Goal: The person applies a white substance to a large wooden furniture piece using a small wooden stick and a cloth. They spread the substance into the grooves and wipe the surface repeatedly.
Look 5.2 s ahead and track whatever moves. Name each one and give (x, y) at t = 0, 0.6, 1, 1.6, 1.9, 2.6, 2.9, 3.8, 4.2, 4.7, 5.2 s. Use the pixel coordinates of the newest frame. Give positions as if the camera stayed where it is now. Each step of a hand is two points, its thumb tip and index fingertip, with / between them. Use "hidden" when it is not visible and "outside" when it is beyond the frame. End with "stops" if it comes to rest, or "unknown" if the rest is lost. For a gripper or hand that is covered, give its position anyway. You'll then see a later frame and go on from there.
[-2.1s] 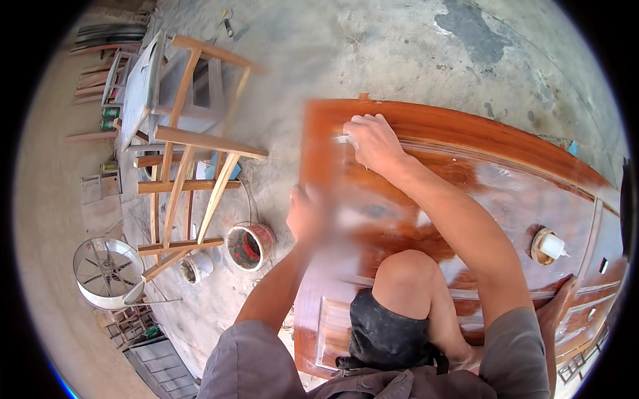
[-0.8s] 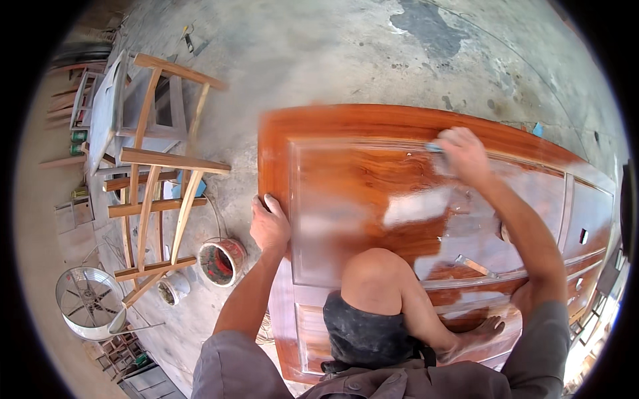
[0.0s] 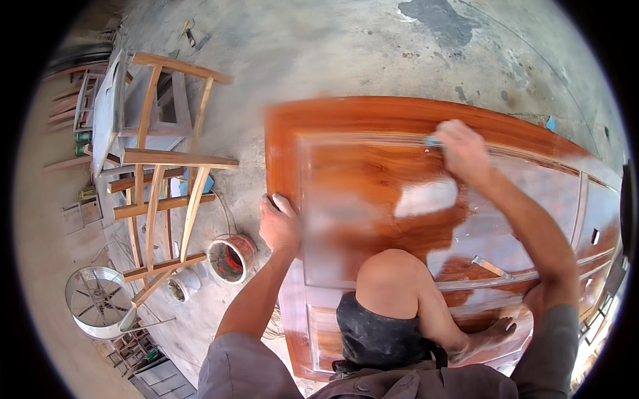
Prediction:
blue and white sanding cloth: (433, 142) (436, 226) (464, 285) (457, 312) (441, 327) (322, 263) (311, 271) (302, 158) (312, 178) (310, 205) (309, 231)
left hand: (277, 195)/(269, 197) (284, 190)/(266, 186) (468, 284)/(470, 269) (438, 318)/(442, 297) (446, 313)/(455, 298) (332, 270)/(317, 237) (315, 265)/(306, 250) (301, 178)/(302, 144) (305, 186)/(308, 151) (308, 237)/(305, 209) (313, 258)/(305, 222)
right hand: (446, 145)/(436, 138) (441, 225)/(439, 209) (462, 296)/(470, 280) (479, 288)/(480, 287) (462, 310)/(461, 307) (456, 224)/(464, 201) (453, 213)/(461, 190) stops

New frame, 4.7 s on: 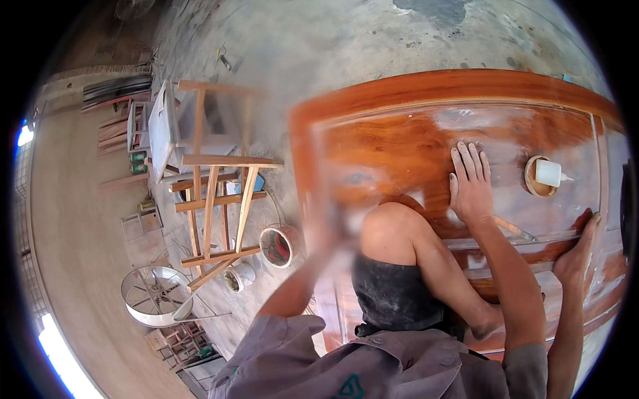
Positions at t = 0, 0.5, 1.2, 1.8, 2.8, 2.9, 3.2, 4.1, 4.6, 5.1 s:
blue and white sanding cloth: (327, 180) (328, 202) (315, 139) (364, 132) (410, 115) (425, 114) (425, 114) (488, 105) (458, 105) (437, 108)
left hand: (329, 208)/(324, 184) (333, 225)/(325, 195) (318, 156)/(314, 126) (350, 138)/(357, 116) (415, 113)/(428, 104) (427, 111)/(441, 103) (432, 111)/(451, 101) (478, 104)/(497, 98) (441, 108)/(462, 100) (422, 110)/(445, 103)

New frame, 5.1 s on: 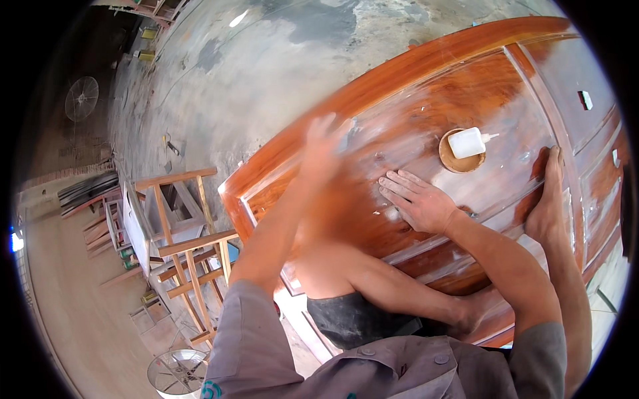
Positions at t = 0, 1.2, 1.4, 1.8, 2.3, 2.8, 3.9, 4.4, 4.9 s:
blue and white sanding cloth: (343, 136) (288, 196) (348, 199) (344, 226) (357, 160) (342, 148) (274, 193) (269, 198) (340, 156)
left hand: (331, 144)/(348, 128) (298, 204)/(283, 180) (345, 218)/(308, 182) (330, 225)/(334, 219) (247, 228)/(245, 230) (250, 233)/(256, 239) (252, 230)/(260, 237) stops
right hand: (406, 209)/(389, 187) (391, 193)/(379, 173) (357, 200)/(349, 176) (331, 224)/(325, 208) (363, 173)/(338, 149) (356, 149)/(321, 147) (286, 184)/(261, 188) (276, 189)/(255, 190) (353, 153)/(315, 154)

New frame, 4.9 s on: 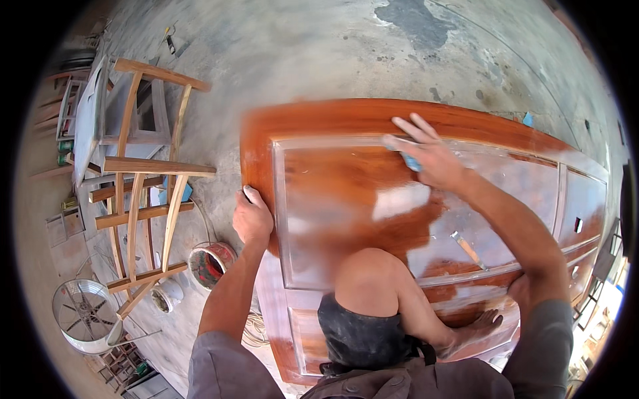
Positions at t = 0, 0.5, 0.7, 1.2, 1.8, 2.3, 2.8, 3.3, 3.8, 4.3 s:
blue and white sanding cloth: (410, 160) (381, 170) (470, 166) (447, 164) (463, 178) (416, 239) (302, 142) stops
small flat scraper stick: (468, 250) (468, 250) (468, 250) (468, 250) (468, 250) (468, 250) (468, 250) (458, 251) (451, 217) (461, 220)
left hand: (249, 187)/(249, 197) (243, 189)/(243, 197) (242, 189)/(241, 197) (240, 186)/(239, 194) (238, 183)/(238, 192) (402, 220)/(407, 202) (304, 157)/(285, 146) (307, 158)/(288, 149) (309, 159)/(290, 153) (311, 158)/(294, 156)
right hand: (419, 163)/(388, 142) (403, 171)/(379, 148) (466, 173)/(465, 143) (425, 180)/(444, 151) (451, 190)/(470, 167) (434, 249)/(434, 238) (396, 203)/(427, 177) (458, 260)/(464, 244) (454, 222)/(467, 198) (465, 230)/(475, 203)

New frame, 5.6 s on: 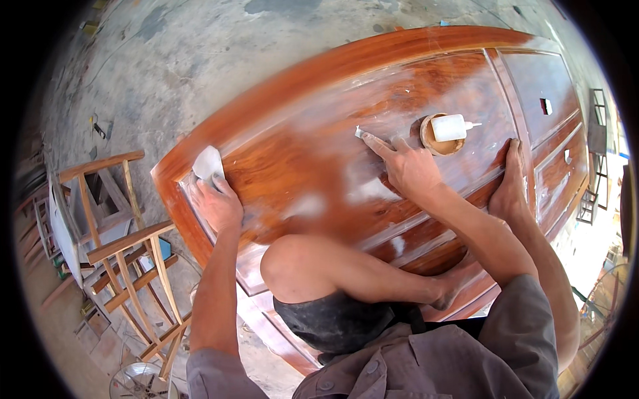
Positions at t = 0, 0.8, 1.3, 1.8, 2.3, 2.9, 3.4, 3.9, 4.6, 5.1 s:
small flat scraper stick: (375, 142) (381, 110) (375, 99) (373, 97) (374, 100) (367, 106) (346, 104) (347, 103) (332, 105) (343, 99)
right hand: (390, 169)/(371, 136) (395, 132)/(376, 105) (393, 126)/(374, 97) (391, 123)/(371, 94) (390, 123)/(373, 97) (387, 128)/(367, 103) (377, 123)/(351, 103) (378, 120)/(349, 99) (369, 119)/(340, 101) (375, 114)/(346, 99)

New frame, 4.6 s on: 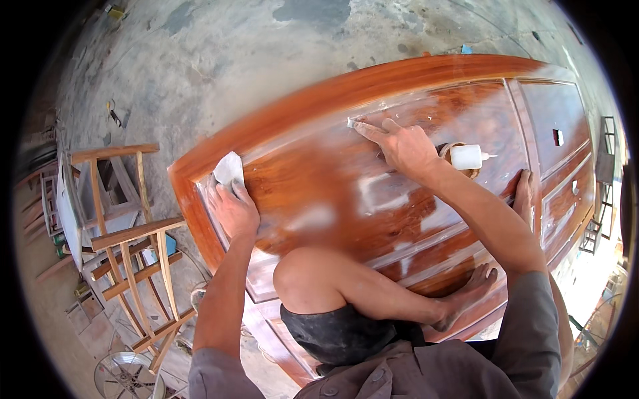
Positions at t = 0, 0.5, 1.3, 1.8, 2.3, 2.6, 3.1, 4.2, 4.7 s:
small flat scraper stick: (365, 130) (380, 124) (378, 122) (368, 126) (367, 127) (364, 132) (375, 130) (361, 139) (359, 141)
right hand: (391, 142)/(365, 121) (397, 137)/(371, 119) (397, 133)/(375, 118) (394, 137)/(370, 121) (394, 140)/(368, 123) (391, 146)/(366, 126) (396, 146)/(370, 127) (388, 150)/(360, 134) (386, 152)/(359, 135)

